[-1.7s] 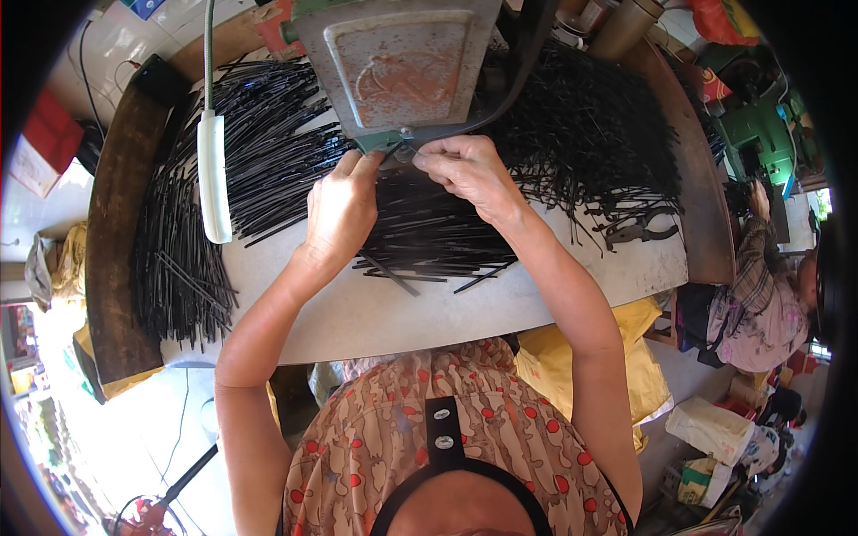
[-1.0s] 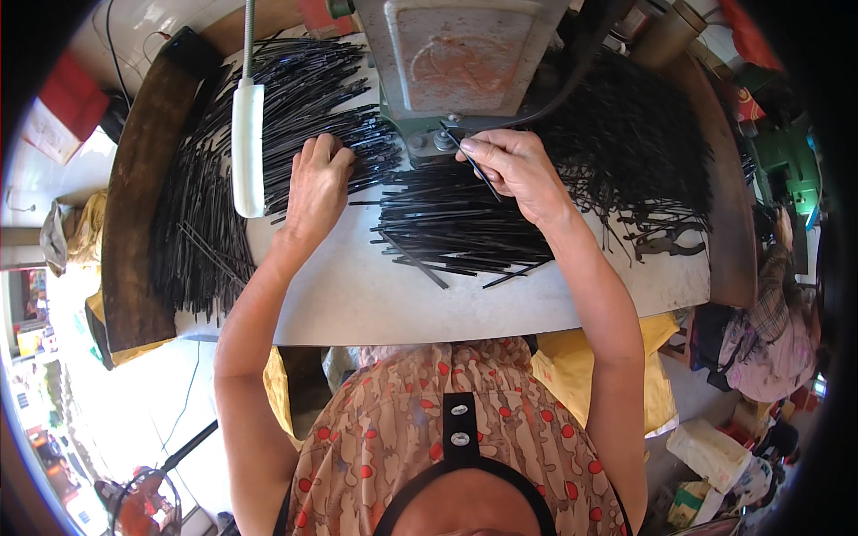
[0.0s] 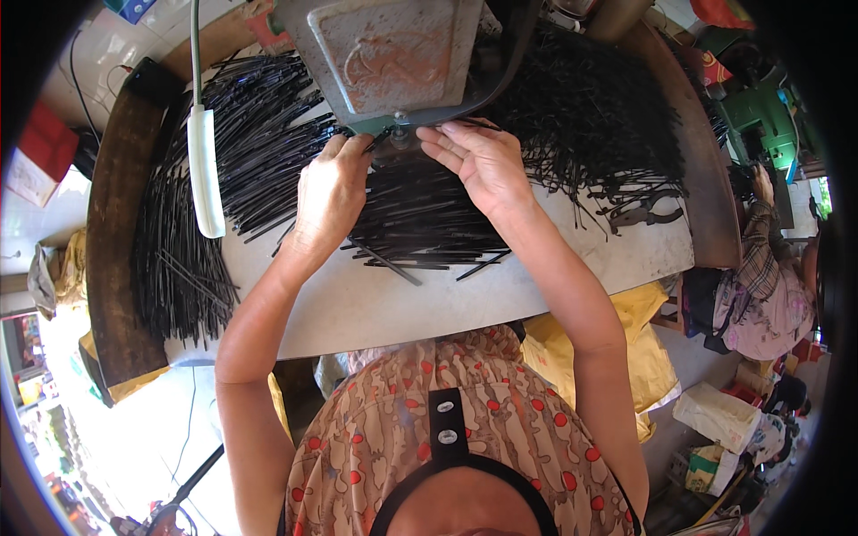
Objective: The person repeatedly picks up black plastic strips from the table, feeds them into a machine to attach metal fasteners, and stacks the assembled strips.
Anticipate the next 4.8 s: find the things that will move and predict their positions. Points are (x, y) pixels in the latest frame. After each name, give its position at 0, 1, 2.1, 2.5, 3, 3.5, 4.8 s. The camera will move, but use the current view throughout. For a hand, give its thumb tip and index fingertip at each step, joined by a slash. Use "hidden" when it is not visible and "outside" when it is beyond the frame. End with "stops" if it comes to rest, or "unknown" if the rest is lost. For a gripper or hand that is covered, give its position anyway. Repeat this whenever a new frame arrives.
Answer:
short black strip: (449, 127) (454, 121) (446, 196) hidden hidden hidden hidden
black hinged strip assembly: (371, 145) (377, 143) (387, 228) (388, 215) (392, 218) (394, 142) (393, 131)
left hand: (364, 156)/(367, 139) (372, 156)/(375, 140) (398, 214)/(399, 230) (399, 202)/(402, 215) (402, 198)/(407, 214) (410, 192)/(390, 166) (364, 125)/(377, 140)
right hand: (449, 121)/(445, 122) (444, 117)/(439, 115) (416, 163)/(419, 183) (434, 153)/(432, 172) (433, 156)/(427, 171) (458, 127)/(444, 131) (462, 110)/(445, 115)

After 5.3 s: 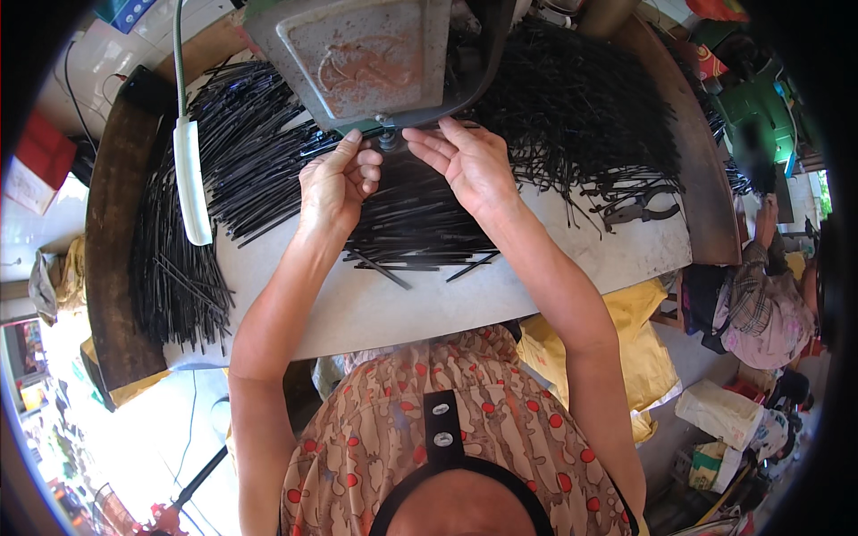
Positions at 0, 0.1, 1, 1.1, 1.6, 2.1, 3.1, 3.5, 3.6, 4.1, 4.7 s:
black hinged strip assembly: (378, 135) (376, 134) (365, 223) (365, 224) (366, 223) (366, 221) (372, 216) (361, 217) (362, 217) hidden hidden
thin black rod: hidden hidden hidden hidden (474, 220) (472, 217) (418, 228) (385, 232) (385, 232) hidden hidden
left hand: (352, 134)/(366, 145) (352, 136)/(365, 145) (364, 160)/(367, 161) (371, 167)/(374, 163) unknown
right hand: (449, 116)/(436, 121) (445, 117)/(433, 122) (579, 180)/(578, 172) (545, 164)/(537, 151) (403, 142)/(400, 145) (397, 138)/(393, 148) (390, 144)/(388, 157) (390, 148)/(388, 163) (399, 150)/(399, 166) (507, 142)/(500, 147) (503, 164)/(491, 146)

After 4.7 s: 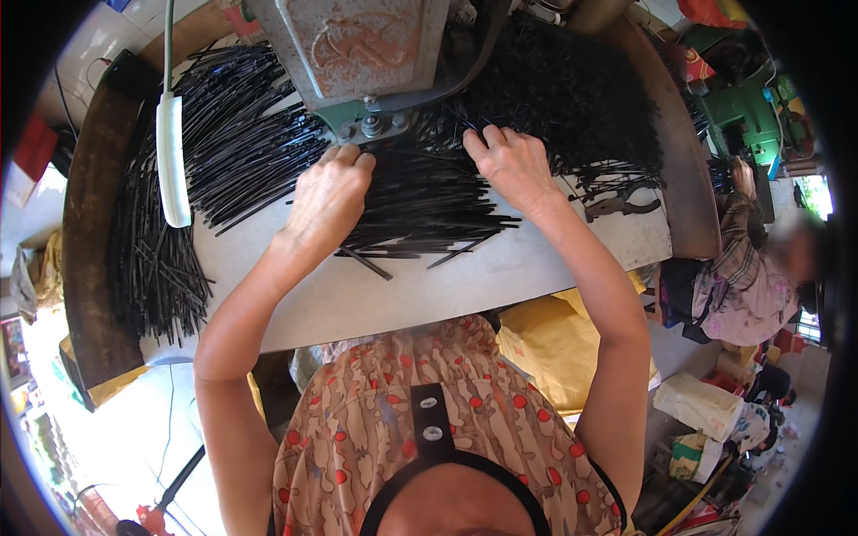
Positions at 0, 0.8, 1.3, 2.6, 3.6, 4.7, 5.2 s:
short black strip: hidden hidden (349, 168) (351, 135) (407, 143) (429, 111) (428, 109)
left hand: (352, 180)/(362, 172) (366, 168)/(366, 161) (343, 193)/(351, 187) (339, 154)/(345, 136) (280, 193)/(281, 187) (329, 163)/(338, 135) (331, 161)/(340, 134)
right hand: (489, 153)/(478, 135) (488, 141)/(487, 135) (473, 149)/(479, 147) (392, 130)/(390, 134) (419, 120)/(411, 127) (423, 106)/(411, 103) (418, 106)/(409, 102)

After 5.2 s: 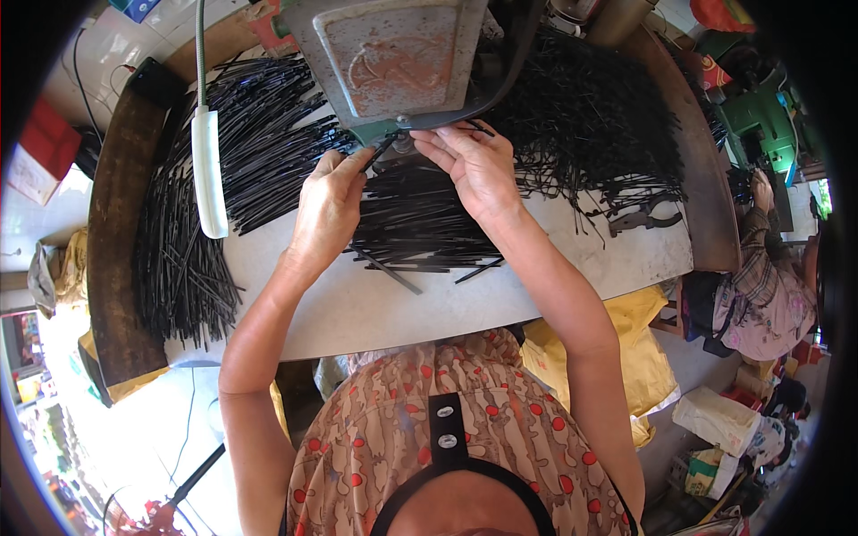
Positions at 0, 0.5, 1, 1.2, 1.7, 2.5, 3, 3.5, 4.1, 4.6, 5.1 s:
short black strip: (456, 127) (454, 125) (455, 126) (455, 126) (476, 149) hidden hidden hidden hidden hidden hidden
black hinged strip assembly: (378, 151) (376, 150) (378, 150) (378, 150) (363, 170) (386, 140) (391, 134) stops
left hand: (361, 177)/(370, 151) (357, 176)/(370, 147) (359, 176)/(370, 148) (357, 178)/(370, 148) (347, 193)/(352, 190) (378, 152)/(393, 169) (365, 128)/(376, 139) unknown
right hand: (446, 124)/(436, 120) (445, 124)/(437, 119) (446, 125)/(437, 119) (446, 125)/(438, 119) (448, 148)/(447, 152) (465, 118)/(447, 120) (460, 123)/(448, 128) (462, 123)/(453, 128) (461, 122)/(452, 126) (459, 120)/(449, 125) (453, 125)/(442, 127)

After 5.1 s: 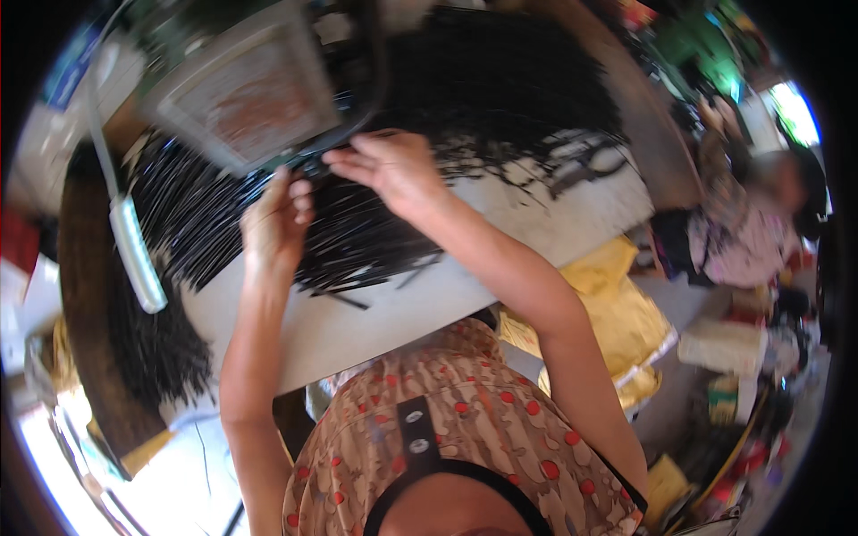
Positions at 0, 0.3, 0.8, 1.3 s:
black hinged strip assembly: (306, 158) (319, 167) (311, 252) (308, 251)
left hand: (280, 170)/(295, 174) (275, 173)/(289, 179) (293, 189)/(297, 189) (312, 199)/(308, 168)
right hand: (360, 134)/(350, 139) (433, 151)/(428, 148) (517, 150)/(507, 138) (338, 171)/(340, 164)

